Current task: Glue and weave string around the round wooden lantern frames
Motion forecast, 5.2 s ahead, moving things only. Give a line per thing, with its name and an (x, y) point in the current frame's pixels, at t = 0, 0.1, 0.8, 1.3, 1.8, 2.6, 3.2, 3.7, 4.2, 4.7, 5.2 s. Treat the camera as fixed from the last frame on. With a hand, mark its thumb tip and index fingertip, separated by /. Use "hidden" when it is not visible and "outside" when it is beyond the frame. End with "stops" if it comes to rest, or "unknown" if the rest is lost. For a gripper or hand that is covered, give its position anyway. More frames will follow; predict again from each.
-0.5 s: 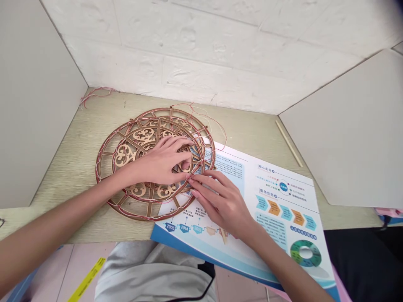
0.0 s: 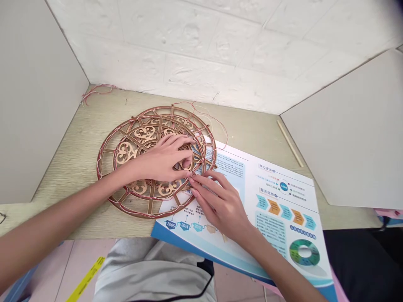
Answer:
left hand: (188, 173)/(182, 169) (187, 173)/(182, 169) (188, 172)/(185, 170) (188, 172)/(185, 170) (187, 172)/(185, 170) (189, 171)/(187, 169) (188, 172)/(187, 169) (189, 171)/(186, 169) (189, 171)/(187, 169) (189, 176)/(188, 172) (181, 194)/(182, 171)

